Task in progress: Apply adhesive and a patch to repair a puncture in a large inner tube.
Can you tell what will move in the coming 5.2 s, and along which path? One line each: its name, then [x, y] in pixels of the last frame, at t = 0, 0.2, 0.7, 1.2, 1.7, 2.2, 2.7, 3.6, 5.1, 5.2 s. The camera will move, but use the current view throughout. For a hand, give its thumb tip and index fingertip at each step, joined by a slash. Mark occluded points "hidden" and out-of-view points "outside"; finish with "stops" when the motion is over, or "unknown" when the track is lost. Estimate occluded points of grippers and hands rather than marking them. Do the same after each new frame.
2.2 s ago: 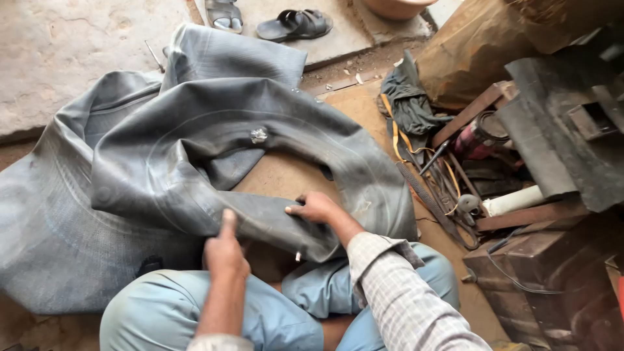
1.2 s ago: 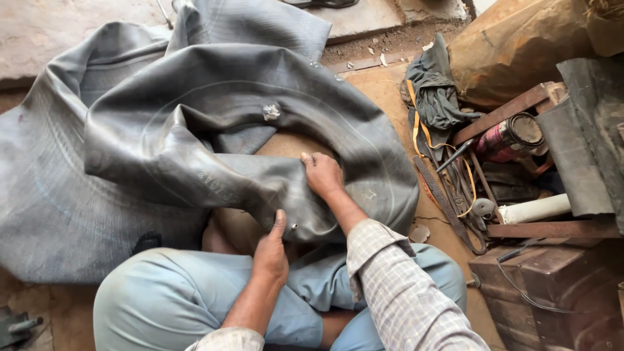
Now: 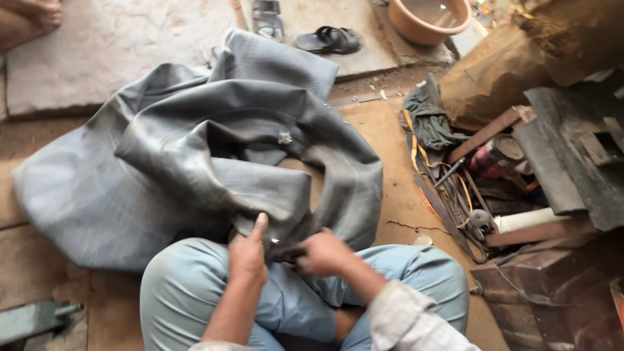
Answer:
dark grey rubber inner tube: [249, 171] [248, 176] [234, 169] [237, 177] [240, 174] [232, 179] [227, 180] [225, 179] [232, 174] [233, 174]
left hand: [262, 214]/[263, 218] [264, 225]/[274, 235] [250, 222]/[266, 233] [257, 227]/[269, 232] [263, 222]/[267, 226] [269, 232]/[273, 236] [278, 247]/[272, 230] [279, 246]/[277, 244] [282, 247]/[286, 238] [283, 247]/[286, 238]
right hand: [303, 263]/[293, 252] [306, 185]/[308, 180] [255, 160]/[265, 158] [295, 268]/[306, 260] [275, 254]/[274, 242] [271, 232]/[291, 242] [272, 239]/[288, 241] [275, 241]/[288, 240] [284, 238]/[295, 241] [285, 232]/[295, 250]

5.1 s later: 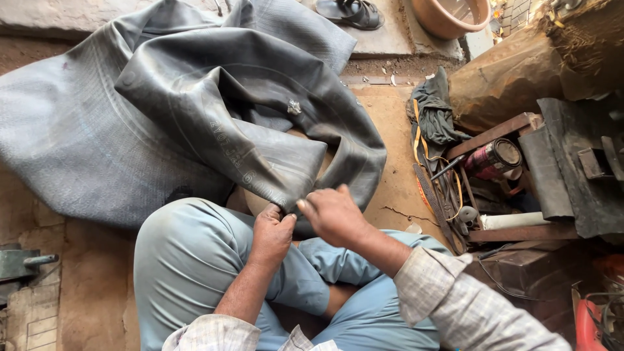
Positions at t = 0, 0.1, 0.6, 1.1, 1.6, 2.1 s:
dark grey rubber inner tube: [253, 132] [253, 132] [255, 132] [266, 119] [266, 110] [264, 119]
left hand: [295, 215]/[299, 206] [296, 214]/[299, 206] [286, 200]/[295, 205] [279, 186]/[292, 192] [287, 181]/[297, 183] [283, 186]/[291, 190]
right hand: [301, 205]/[311, 210] [301, 200]/[308, 219] [316, 205]/[315, 195] [355, 184]/[364, 170] [358, 171]/[357, 180] [304, 199]/[304, 191]

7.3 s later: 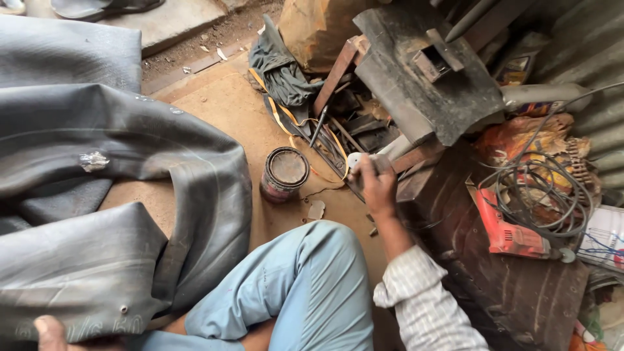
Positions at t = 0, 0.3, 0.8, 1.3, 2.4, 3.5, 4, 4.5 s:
round can lid: [288, 167] [288, 167] [288, 167] [288, 167] [279, 174] [228, 167] [212, 165] [212, 165]
long metal rasp file: [375, 181] [391, 194] [379, 196] [374, 210] [359, 203] [371, 232] [336, 203] [336, 203]
dark-handled glue brush: [319, 127] [319, 127] [319, 127] [319, 127] [319, 127] [319, 127] [319, 127] [314, 110]
left hand: [57, 335]/[34, 316] [107, 310]/[2, 337] [293, 205]/[266, 157] [299, 195]/[273, 150] [293, 196]/[261, 151] [198, 164]/[238, 150] [151, 198]/[130, 189] [27, 347]/[29, 337]
right hand: [358, 160]/[356, 167] [377, 178]/[358, 177] [365, 180]/[349, 182] [359, 189]/[340, 191] [352, 188]/[335, 186] [367, 237]/[368, 244] [356, 215]/[362, 217] [304, 128]/[309, 116]

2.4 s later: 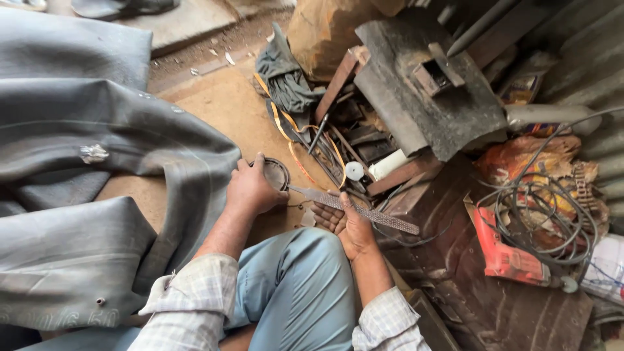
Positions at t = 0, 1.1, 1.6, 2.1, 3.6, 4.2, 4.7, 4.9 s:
dark grey rubber inner tube: [93, 200] [93, 200] [93, 200] [93, 200] [18, 232] [63, 210] [58, 208] [38, 211]
round can lid: [274, 175] [224, 166] [209, 162] stops
long metal rasp file: [355, 210] [367, 241] [334, 209] stops
dark-handled glue brush: [318, 135] [318, 135] [318, 135] [315, 113] [269, 195] [253, 170] [276, 162] [273, 168]
left hand: [286, 198]/[257, 151] [190, 159]/[233, 148] [136, 190]/[118, 180] [19, 329]/[23, 319] [115, 327]/[116, 323] [121, 315]/[118, 301] [114, 314]/[110, 300] [108, 315]/[104, 303]
right hand: [346, 194]/[330, 191] [362, 246]/[363, 253] [352, 223]/[358, 225] [306, 131]/[313, 120] [309, 164]/[312, 162] [264, 174]/[273, 162] [306, 152]/[312, 145] [309, 153]/[313, 146]

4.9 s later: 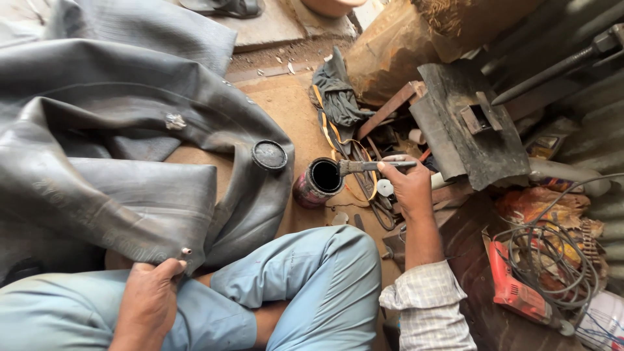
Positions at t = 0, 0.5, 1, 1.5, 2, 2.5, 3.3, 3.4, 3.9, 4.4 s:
dark grey rubber inner tube: [137, 161] [142, 178] [128, 170] [129, 168] [132, 168] [131, 166] [138, 164] stops
dark-handled glue brush: [377, 166] [354, 199] [352, 199] [340, 203] [356, 198] [350, 198] [365, 191] [367, 189] [359, 187] [370, 184]
left hand: [183, 262]/[180, 252] [201, 260]/[198, 252] [183, 260]/[177, 263] [181, 261]/[183, 261] stops
right hand: [381, 165]/[384, 161] [358, 194]/[363, 185] [353, 197]/[357, 189] [342, 201]/[345, 193] [359, 196]/[360, 189] [360, 194]/[358, 192] [372, 187]/[371, 184] [372, 185]/[372, 182] [364, 183]/[364, 178] [371, 182]/[371, 176]

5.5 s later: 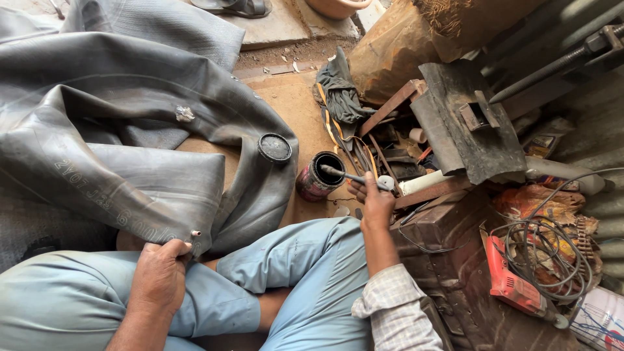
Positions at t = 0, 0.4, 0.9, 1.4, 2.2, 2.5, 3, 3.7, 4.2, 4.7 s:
dark grey rubber inner tube: [144, 148] [134, 153] [120, 161] [113, 161] [108, 163] [106, 166] [102, 168] [112, 160] stops
dark-handled glue brush: [353, 177] [353, 173] [247, 206] [231, 210] [196, 217] [180, 221] [174, 231] [255, 216] [244, 225] [240, 227]
left hand: [185, 241]/[187, 238] [180, 225]/[191, 228] [174, 225]/[187, 221] [165, 228]/[184, 222] [137, 228]/[171, 217] [135, 228]/[171, 217] [132, 229]/[168, 213] [168, 227]/[185, 226] stops
right hand: [371, 172]/[362, 178] [372, 174]/[366, 173] [267, 194]/[263, 192] [248, 198]/[246, 195] [198, 212]/[195, 200] [181, 219]/[176, 213] [176, 231]/[168, 224] [272, 211]/[266, 208] [257, 216]/[250, 214] [253, 215]/[246, 215]

